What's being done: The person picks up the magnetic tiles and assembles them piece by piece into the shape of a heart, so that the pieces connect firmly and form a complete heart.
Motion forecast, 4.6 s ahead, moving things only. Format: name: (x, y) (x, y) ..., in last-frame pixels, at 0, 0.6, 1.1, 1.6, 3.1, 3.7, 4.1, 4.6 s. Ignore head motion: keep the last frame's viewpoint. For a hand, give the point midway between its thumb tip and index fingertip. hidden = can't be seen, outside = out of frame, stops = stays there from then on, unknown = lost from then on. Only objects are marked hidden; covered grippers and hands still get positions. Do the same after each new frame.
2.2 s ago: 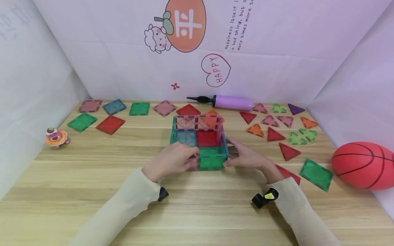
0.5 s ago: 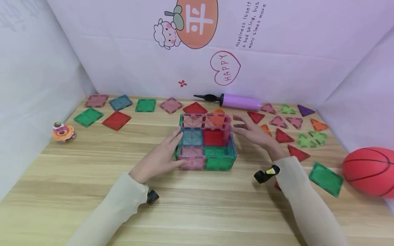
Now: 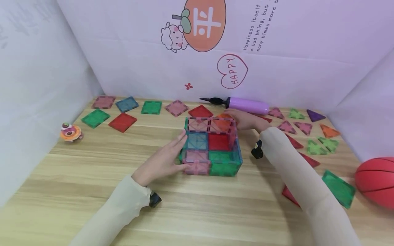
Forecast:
orange square tile: (223, 120) (237, 125) (244, 129) (241, 112) (223, 126) stops
left hand: (192, 151) (193, 150) (193, 151) (193, 151) (193, 150) (194, 148) (194, 116) (205, 112)
right hand: (230, 122) (242, 127) (250, 130) (248, 114) (232, 125) (239, 125) stops

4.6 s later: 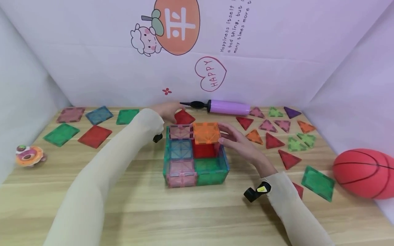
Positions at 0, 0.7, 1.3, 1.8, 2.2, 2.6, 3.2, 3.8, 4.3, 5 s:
red square tile: (184, 118) (181, 122) (176, 112) (184, 137) (183, 138) stops
red square tile: (95, 137) (95, 137) (95, 137) (95, 137) (95, 137) (95, 137) (96, 134) (104, 137) (110, 142) (145, 139)
left hand: (185, 117) (181, 124) (174, 115) (180, 136) (184, 135) (178, 131) (107, 132) (108, 138) (115, 149) (147, 141)

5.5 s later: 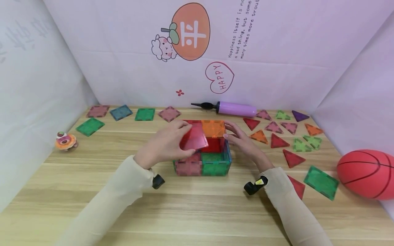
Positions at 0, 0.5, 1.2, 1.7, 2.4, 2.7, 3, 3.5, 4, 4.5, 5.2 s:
red square tile: (195, 138) (219, 149) stops
pink square tile: (169, 113) (169, 113) (169, 113) (169, 113) (168, 118) (162, 129) (163, 134) (158, 137) (171, 133) (193, 148) (191, 149)
left hand: (197, 139) (222, 149) (198, 143) (165, 123) (171, 128) (166, 139) (167, 135) (166, 138) (180, 134) (203, 149) (193, 150)

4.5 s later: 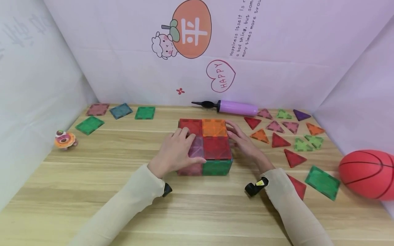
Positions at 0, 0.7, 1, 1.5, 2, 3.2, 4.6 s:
multicolored magnetic tile box: (203, 148) (203, 148) (203, 148) (203, 148) (203, 148) (196, 134) (182, 116)
orange square tile: (214, 128) (214, 128) (214, 128) (214, 128) (214, 128) (207, 115) (190, 99)
red square tile: (191, 126) (191, 126) (191, 126) (191, 126) (191, 126) (185, 116) (170, 101)
red square tile: (217, 148) (217, 148) (217, 148) (217, 148) (217, 148) (208, 133) (193, 113)
pink square tile: (193, 148) (191, 148) (191, 148) (191, 148) (191, 148) (184, 133) (172, 115)
red triangle tile: (294, 158) (294, 158) (294, 158) (294, 158) (290, 160) (294, 156) (254, 154)
left hand: (204, 148) (194, 150) stops
right hand: (231, 125) (231, 132) (243, 149) (266, 168) (280, 159) (294, 157) (262, 152)

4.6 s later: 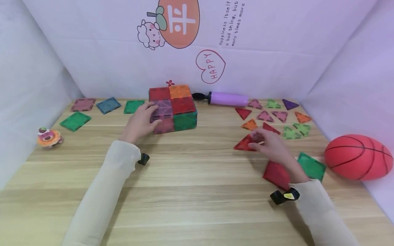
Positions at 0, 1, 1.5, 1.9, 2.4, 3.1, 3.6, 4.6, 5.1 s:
red triangle tile: (246, 144) (186, 148) (182, 147) (182, 147) (181, 144) stops
orange triangle tile: (250, 125) (250, 125) (245, 126) (241, 126) (239, 126) (215, 133) (193, 141) stops
red triangle tile: (270, 128) (270, 128) (270, 128) (270, 128) (270, 128) (270, 128) (270, 128) (265, 127) (262, 134)
left hand: (163, 114) (187, 150) (182, 150) (182, 151) (181, 147) (183, 147) (186, 145) (191, 142) (191, 142)
right hand: (253, 142) (193, 147) (239, 119) (241, 129) (240, 126) (219, 131) (196, 141) (267, 130) (265, 138)

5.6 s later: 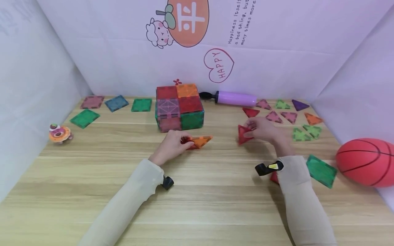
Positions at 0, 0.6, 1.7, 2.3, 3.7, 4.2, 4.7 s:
red triangle tile: (188, 143) (188, 143) (153, 143) (153, 139) (153, 138) (153, 138) (159, 140)
orange triangle tile: (200, 141) (200, 141) (165, 140) (164, 136) stops
red triangle tile: (244, 135) (211, 142) (178, 140) (177, 137) stops
light green triangle tile: (300, 136) (300, 136) (295, 137) (298, 133) (236, 140) (207, 146) (202, 147)
left hand: (198, 143) (197, 143) (160, 144) (160, 138) (159, 136) (159, 135) (177, 129)
right hand: (248, 133) (215, 142) (292, 133) (300, 137) (243, 135) (214, 143) (209, 146)

